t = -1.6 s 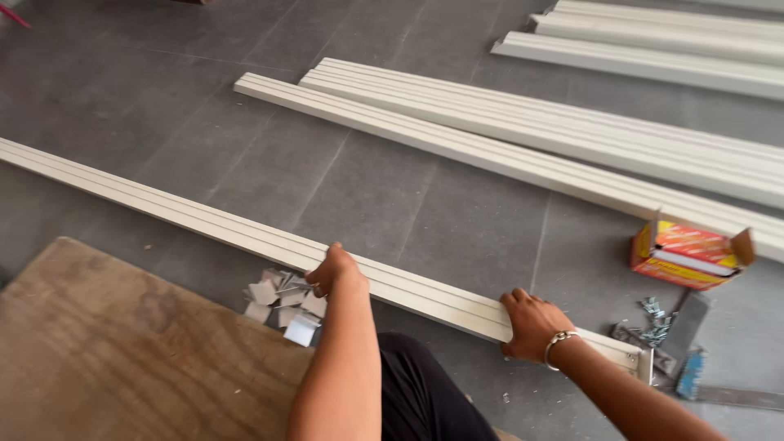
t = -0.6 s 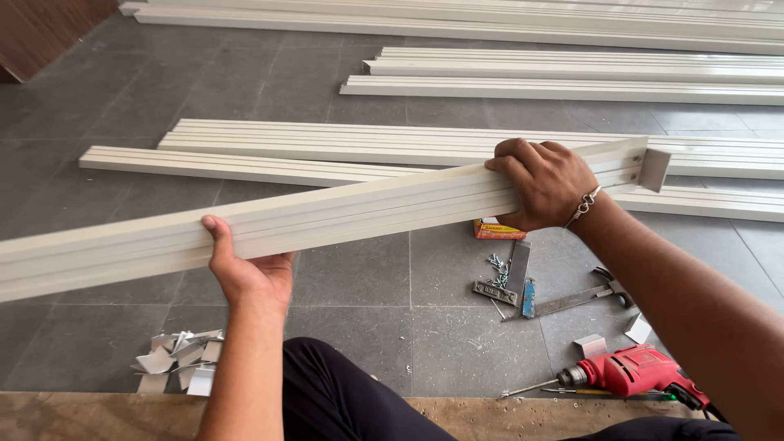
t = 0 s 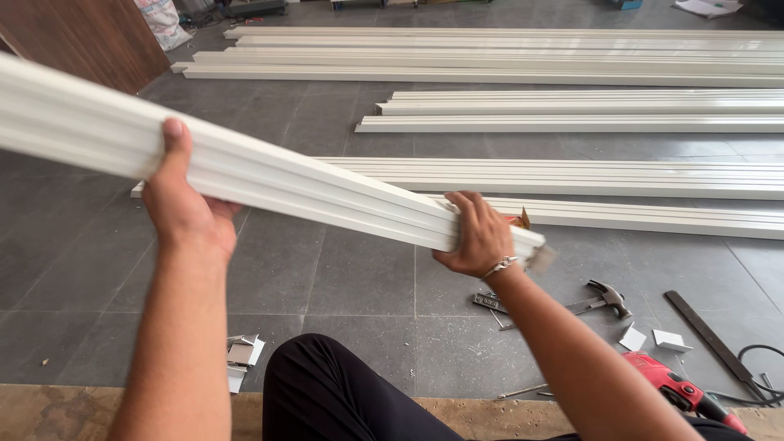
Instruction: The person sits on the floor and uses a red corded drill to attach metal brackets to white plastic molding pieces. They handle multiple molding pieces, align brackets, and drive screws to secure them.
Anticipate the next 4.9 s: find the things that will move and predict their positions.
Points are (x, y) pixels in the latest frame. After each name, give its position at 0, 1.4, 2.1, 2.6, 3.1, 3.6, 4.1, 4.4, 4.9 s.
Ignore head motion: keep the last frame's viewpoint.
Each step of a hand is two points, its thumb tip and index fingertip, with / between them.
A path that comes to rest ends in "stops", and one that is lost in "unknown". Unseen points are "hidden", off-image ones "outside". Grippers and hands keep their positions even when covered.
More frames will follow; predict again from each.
long white grooved molding: (270, 178) (552, 63) (470, 216) (423, 222) (382, 258) (412, 270) (386, 302) (352, 305) (353, 323)
left hand: (170, 119)/(186, 128) (325, 152)/(296, 141) (330, 192)/(304, 207) (362, 246)/(359, 197) (204, 294)/(210, 254) (337, 299)/(331, 258) (321, 323)/(327, 287) (309, 311)/(323, 291) (314, 328)/(320, 302)
right hand: (435, 248)/(453, 194) outside (755, 229)/(720, 193) (560, 225)/(544, 200) (637, 227)/(618, 224) (453, 258)/(445, 260) (461, 302)/(449, 307) (448, 305)/(444, 319) (570, 346)/(581, 332)

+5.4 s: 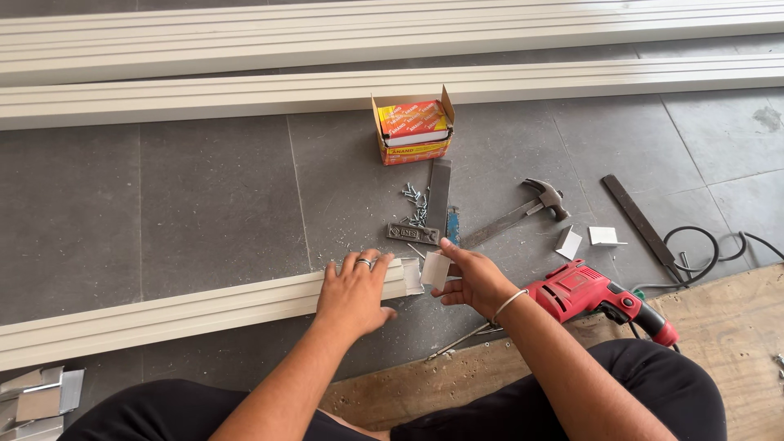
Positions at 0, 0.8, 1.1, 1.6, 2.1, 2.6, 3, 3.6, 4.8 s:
small metal angle bracket: (435, 269) (419, 274) (431, 263) (402, 278) (379, 257) (389, 259) (418, 276) (415, 284) (426, 280)
metal try square: (431, 212) (431, 212) (431, 212) (431, 212) (436, 190) (508, 147) (511, 158) stops
left hand: (393, 318)/(387, 250) (382, 307)/(377, 258) (383, 305)/(377, 255) (408, 297)/(409, 249) (401, 270)/(372, 241) (416, 277)/(391, 239) (441, 307)/(423, 254) (415, 313)/(408, 261) (435, 308)/(429, 257)
right hand: (447, 241)/(432, 262) (417, 281)/(429, 274) (423, 272)/(434, 265) (405, 268)/(403, 268) (400, 244)/(407, 221) (475, 194)/(487, 165) (432, 271)/(433, 257) (426, 280)/(423, 275) (440, 264)/(427, 273)

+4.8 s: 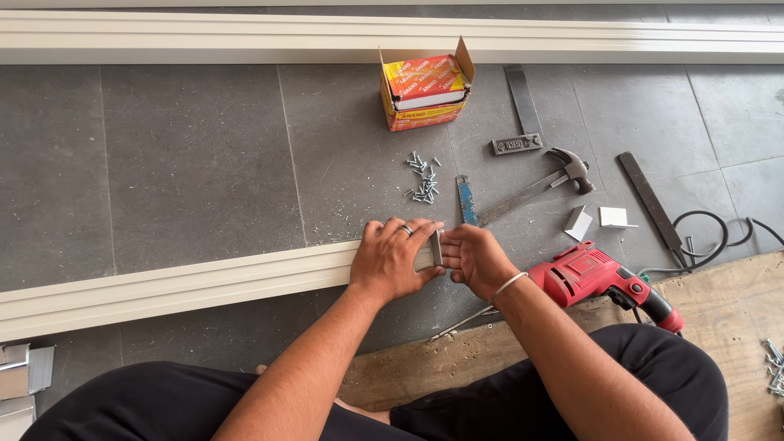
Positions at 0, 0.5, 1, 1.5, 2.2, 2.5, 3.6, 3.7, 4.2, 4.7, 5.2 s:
long white grooved molding: (208, 283) (213, 280) (223, 280) (235, 281) (238, 283) (243, 281) (239, 279) stops
red corded drill: (583, 274) (583, 274) (583, 274) (583, 274) (583, 274) (583, 274) (583, 274) (583, 274) (589, 278) (599, 269) outside
right hand: (448, 232)/(433, 241) (452, 233)/(433, 240) (416, 203)/(418, 192) (476, 255)/(471, 252) (440, 357)/(429, 347) (429, 334)/(421, 319) (448, 315)/(449, 310) (483, 306)/(469, 291) (581, 233)/(599, 256) (590, 232)/(589, 261) outside

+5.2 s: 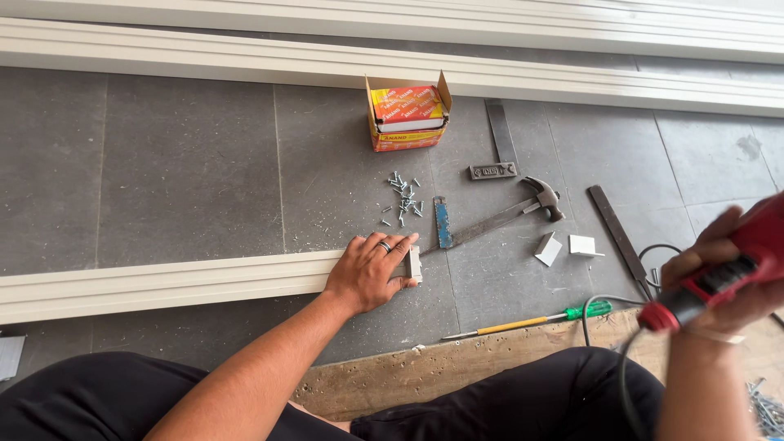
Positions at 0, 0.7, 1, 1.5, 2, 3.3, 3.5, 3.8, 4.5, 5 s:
long white grooved molding: (208, 281) (192, 282) (192, 283) (195, 282) (198, 284) (206, 285) (208, 286) (212, 285) (204, 285) (205, 286)
red corded drill: (741, 260) (648, 240) (549, 237) (478, 236) (453, 242) (438, 231) (437, 229) (435, 236) (426, 241) (424, 242)
right hand: outside/(749, 238) (578, 266)/(564, 183) (577, 293)/(548, 197) (548, 292)/(523, 195) (525, 293)/(504, 202) (517, 305)/(478, 214) (511, 304)/(478, 216) (515, 310)/(475, 226) (508, 314)/(465, 228) (504, 309)/(464, 227)

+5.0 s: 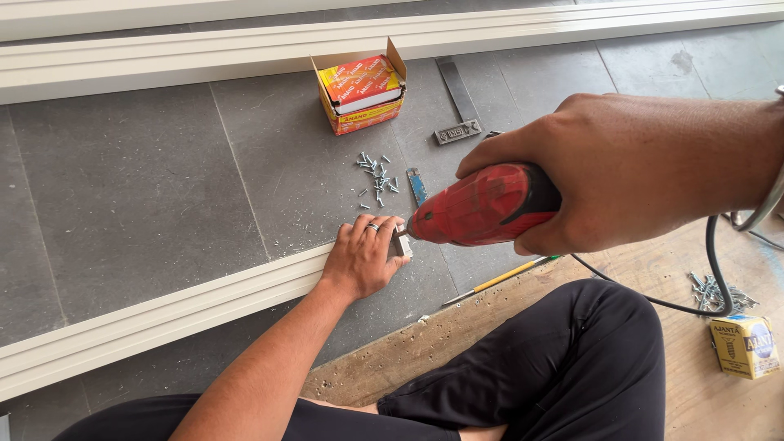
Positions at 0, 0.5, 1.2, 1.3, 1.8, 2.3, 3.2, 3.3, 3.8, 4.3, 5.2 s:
long white grooved molding: (202, 305) (206, 304) (207, 303) (205, 304) (198, 307) (195, 309) (208, 300) (208, 301) (184, 311) (182, 312) (222, 300)
red corded drill: (480, 206) (477, 210) (482, 218) (477, 218) (465, 212) (460, 211) (462, 207) (466, 206) (467, 185) (475, 193) (594, 148)
left hand: (406, 259)/(395, 218) (406, 259)/(394, 219) (406, 260)/(394, 220) (405, 258)/(394, 218) (403, 261)/(397, 202) (403, 259)/(399, 201) (413, 261)/(395, 208) (412, 264)/(393, 201) (398, 257)/(386, 223) (398, 257)/(388, 228) (383, 228)/(383, 224)
right hand: (526, 254)/(467, 185) (528, 253)/(476, 195) (532, 260)/(478, 198) (529, 261)/(472, 202) (516, 253)/(467, 204) (508, 250)/(458, 202) (516, 241)/(478, 198) (519, 246)/(478, 193) (496, 228)/(471, 168) (518, 239)/(477, 167) (634, 153)/(604, 136)

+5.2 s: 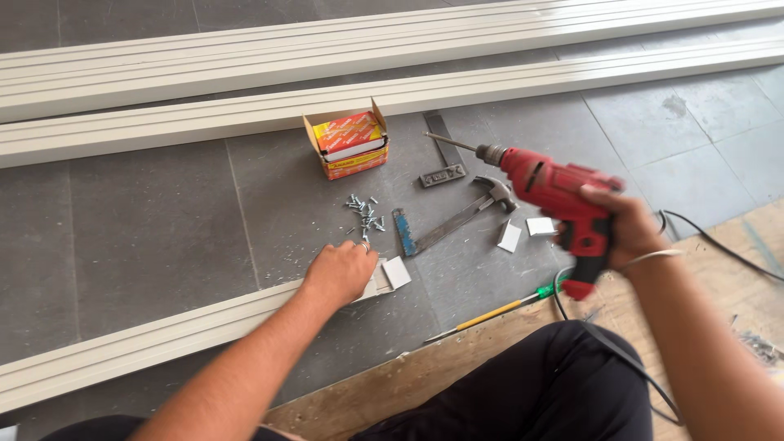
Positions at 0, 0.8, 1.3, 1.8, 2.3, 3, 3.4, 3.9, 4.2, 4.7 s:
long white grooved molding: (202, 330) (225, 324) (205, 327) (201, 330) (188, 336) stops
red corded drill: (557, 190) (527, 216) stops
short blue saw blade: (404, 233) (404, 233) (404, 233) (404, 233) (403, 231) (439, 261) (447, 269) stops
yellow screwdriver with green handle: (496, 314) (496, 314) (496, 314) (496, 314) (496, 314) (496, 314) (495, 320) (411, 315) (310, 329) (307, 346)
left hand: (362, 267)/(363, 264) (361, 274)/(357, 267) (364, 268)/(346, 264) (373, 271)/(360, 270) (358, 280)/(364, 272) (363, 276)/(355, 270) (369, 275)/(357, 267) (332, 285)/(340, 284) (165, 288)/(226, 319) (235, 304)/(255, 363)
right hand: (589, 194)/(567, 179) (551, 210)/(530, 214) (457, 258)/(459, 238) (413, 255)/(411, 249) (405, 248)/(414, 241) (439, 272)/(449, 260) (525, 303)/(525, 302) (461, 316)/(458, 301) (352, 330)/(354, 315) (346, 340)/(349, 326)

